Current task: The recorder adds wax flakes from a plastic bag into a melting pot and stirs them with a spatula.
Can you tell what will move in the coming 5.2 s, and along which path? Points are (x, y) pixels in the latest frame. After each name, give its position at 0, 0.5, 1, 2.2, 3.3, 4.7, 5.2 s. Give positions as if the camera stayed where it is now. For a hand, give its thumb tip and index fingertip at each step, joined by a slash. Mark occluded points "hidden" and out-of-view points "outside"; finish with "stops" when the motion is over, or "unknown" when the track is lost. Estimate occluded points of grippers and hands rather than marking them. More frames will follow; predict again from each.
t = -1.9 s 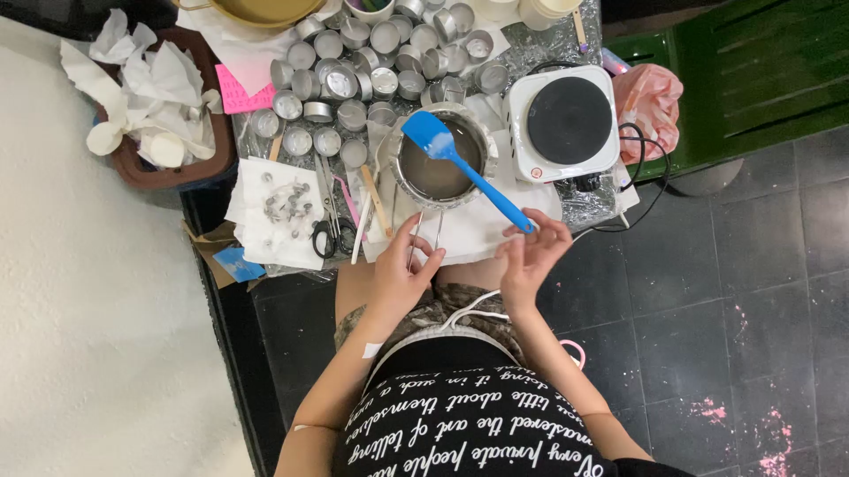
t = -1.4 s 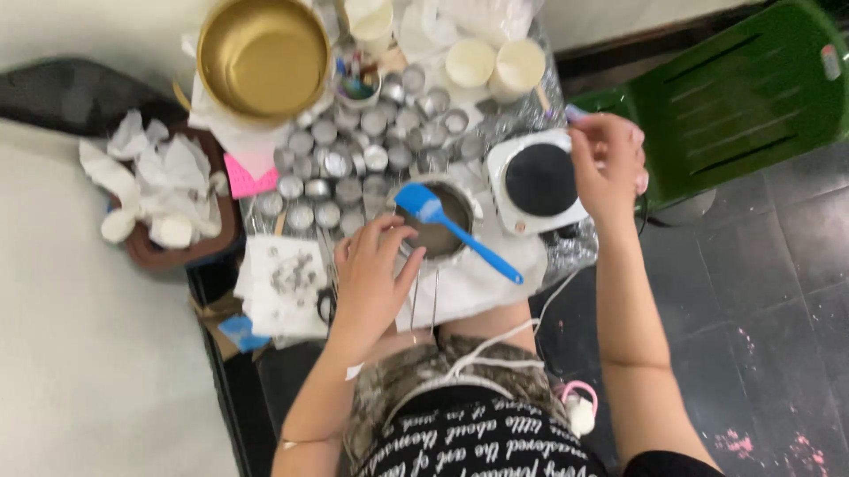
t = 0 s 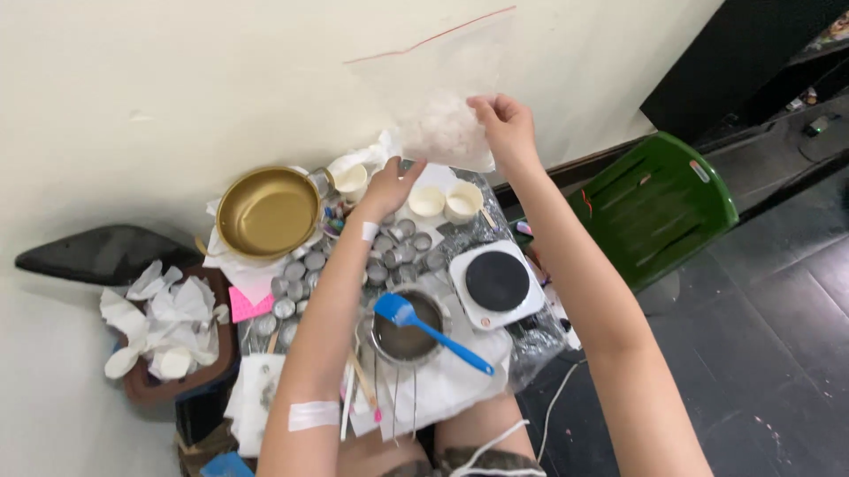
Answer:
clear zip bag of white wax flakes: (442, 106) (395, 213) (320, 316) (210, 468) (326, 326) (365, 316) (360, 316)
left hand: (423, 166)/(397, 159) (347, 264)/(351, 239) (282, 357)/(276, 332) (215, 428)/(110, 385) (286, 353)/(282, 332) (320, 343)/(308, 321) (313, 344)/(298, 321)
right hand: (477, 102)/(470, 104) (449, 236)/(439, 237) (439, 296)/(425, 290) (247, 441)/(289, 403) (425, 304)/(394, 285) (379, 372)/(363, 369) (377, 364)/(361, 358)

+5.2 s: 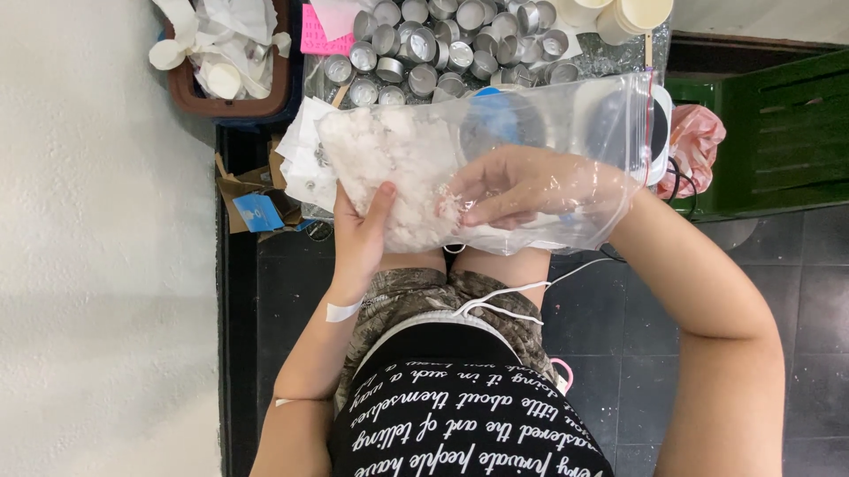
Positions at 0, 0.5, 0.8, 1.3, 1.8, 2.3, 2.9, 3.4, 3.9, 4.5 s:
clear zip bag of white wax flakes: (458, 168) (453, 169) (448, 166) (365, 139) (361, 137) (426, 175) (442, 184) (437, 176) (445, 181) (427, 170)
left hand: (389, 185)/(372, 158) (385, 186)/(369, 160) (381, 187)/(367, 162) (290, 181)/(287, 162) (286, 180)/(281, 160) (357, 182)/(356, 164) (373, 182)/(376, 166) (373, 186)/(369, 169) (396, 207)/(377, 168) (382, 197)/(364, 165)
right hand: (467, 225)/(444, 215) (458, 214)/(463, 221) (470, 182)/(471, 194) (535, 107)/(533, 110) (512, 128)/(499, 123) (421, 213)/(380, 146) (443, 219)/(408, 172) (443, 200)/(426, 142) (435, 223)/(433, 172) (443, 189)/(442, 154)

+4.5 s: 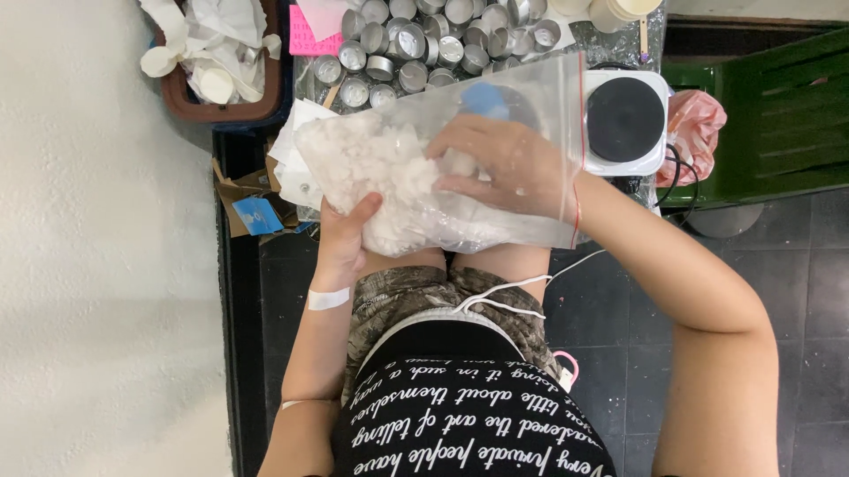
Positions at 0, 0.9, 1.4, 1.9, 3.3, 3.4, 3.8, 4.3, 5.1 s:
clear zip bag of white wax flakes: (424, 166) (401, 148) (347, 131) (345, 131) (355, 131) (357, 131) (394, 140) (418, 143) (415, 138)
small white wax lump: (455, 164) (533, 115) (501, 121) (502, 119) hidden hidden hidden hidden hidden
large white wax lump: hidden hidden hidden hidden hidden hidden hidden (459, 130) (505, 110)
left hand: (379, 195)/(360, 163) (344, 187)/(340, 167) (288, 183)/(296, 162) (287, 183)/(296, 159) (298, 178)/(307, 157) (302, 179)/(307, 155) (346, 175)/(331, 153) (370, 178)/(359, 154) (361, 176)/(351, 153)
right hand: (438, 185)/(436, 150) (517, 140)/(490, 117) (492, 137)/(476, 118) (495, 143)/(494, 113) (514, 131)/(485, 123) (503, 136)/(500, 130) (500, 131)/(474, 120) (454, 142)/(449, 109) (482, 130)/(474, 106)

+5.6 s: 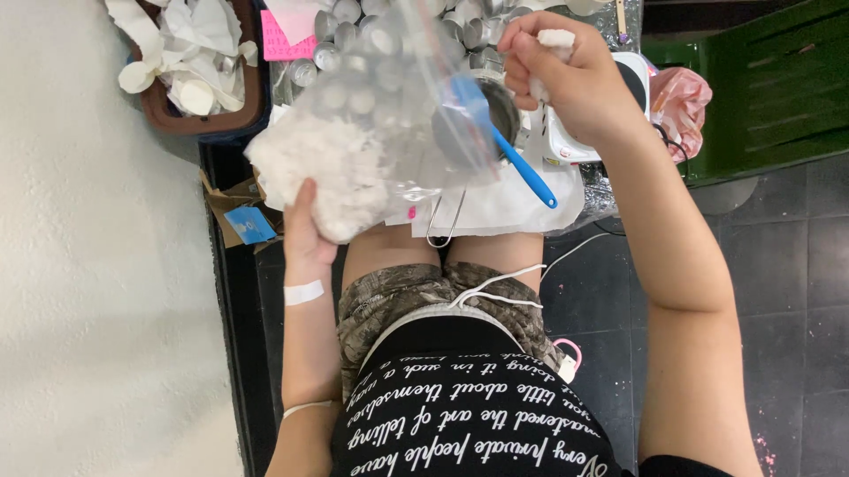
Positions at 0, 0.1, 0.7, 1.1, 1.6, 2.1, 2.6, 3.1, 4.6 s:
clear zip bag of white wax flakes: (365, 133) (344, 133) (332, 139) (330, 136) (329, 137) (330, 138) (330, 139) (327, 139) (323, 138)
large white wax lump: (550, 53) (531, 62) (514, 93) (494, 91) (489, 93) (509, 89) (494, 103) (499, 99) (489, 97)
left hand: (314, 178)/(310, 169) (294, 185)/(297, 169) (278, 193)/(279, 169) (276, 194)/(277, 169) (274, 196)/(278, 168) stops
right hand: (514, 40)/(503, 53) (507, 58)/(496, 70) (511, 106)/(510, 80) (489, 96)/(485, 87) (479, 94)/(477, 85) (489, 103)/(499, 80) (469, 106)/(498, 95) (490, 118)/(482, 96) (473, 119)/(473, 89)

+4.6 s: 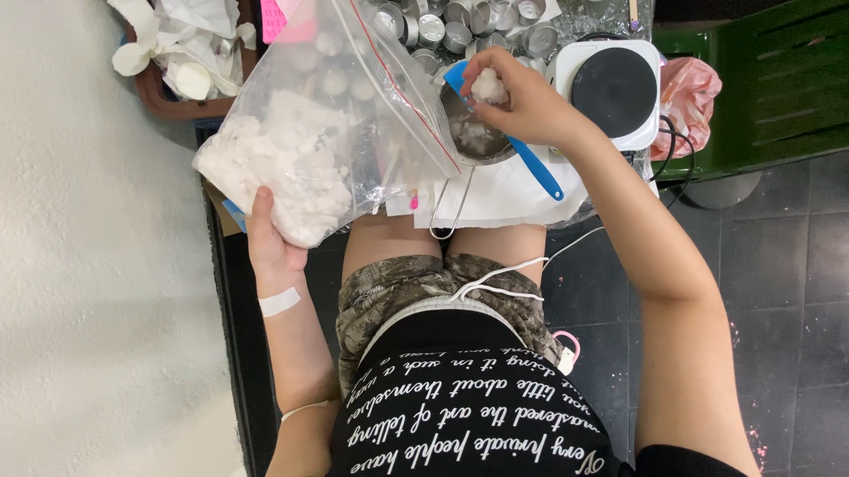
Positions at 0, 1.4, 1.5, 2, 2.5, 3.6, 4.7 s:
left hand: (264, 191)/(266, 163) (265, 191)/(264, 162) (265, 192)/(264, 163) (264, 192)/(262, 163) (265, 193)/(263, 164) (267, 183)/(282, 157) (270, 186)/(279, 160)
right hand: (473, 110)/(473, 78) (503, 100)/(489, 75) (501, 98)/(494, 75) (498, 96)/(497, 82) (508, 97)/(489, 73) (500, 102)/(495, 74) (479, 114)/(475, 101)

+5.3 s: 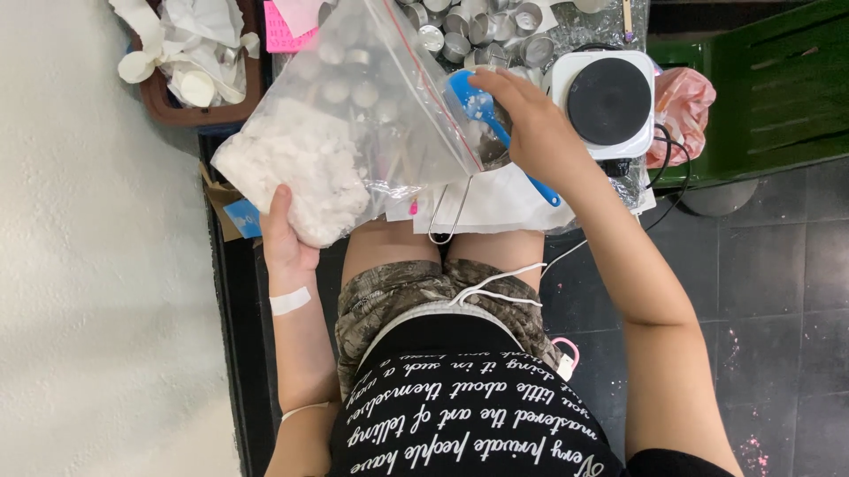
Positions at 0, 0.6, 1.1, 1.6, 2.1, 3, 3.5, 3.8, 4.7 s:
clear zip bag of white wax flakes: (337, 130) (357, 133) (377, 130) (397, 124) (395, 120) (318, 117) (360, 86) (417, 55) hidden
left hand: (283, 188)/(282, 164) (306, 186)/(291, 161) (306, 170)/(301, 151) (305, 143)/(328, 124) (305, 141)/(326, 123) (238, 170)/(259, 142) (291, 159)/(313, 130) (344, 129)/(367, 103) unknown
right hand: (507, 110)/(477, 68) (497, 112)/(485, 94) (475, 136)/(440, 106) (420, 170)/(395, 118) (445, 138)/(432, 103) (525, 135)/(480, 105) (482, 147)/(473, 78) (544, 23)/outside unknown

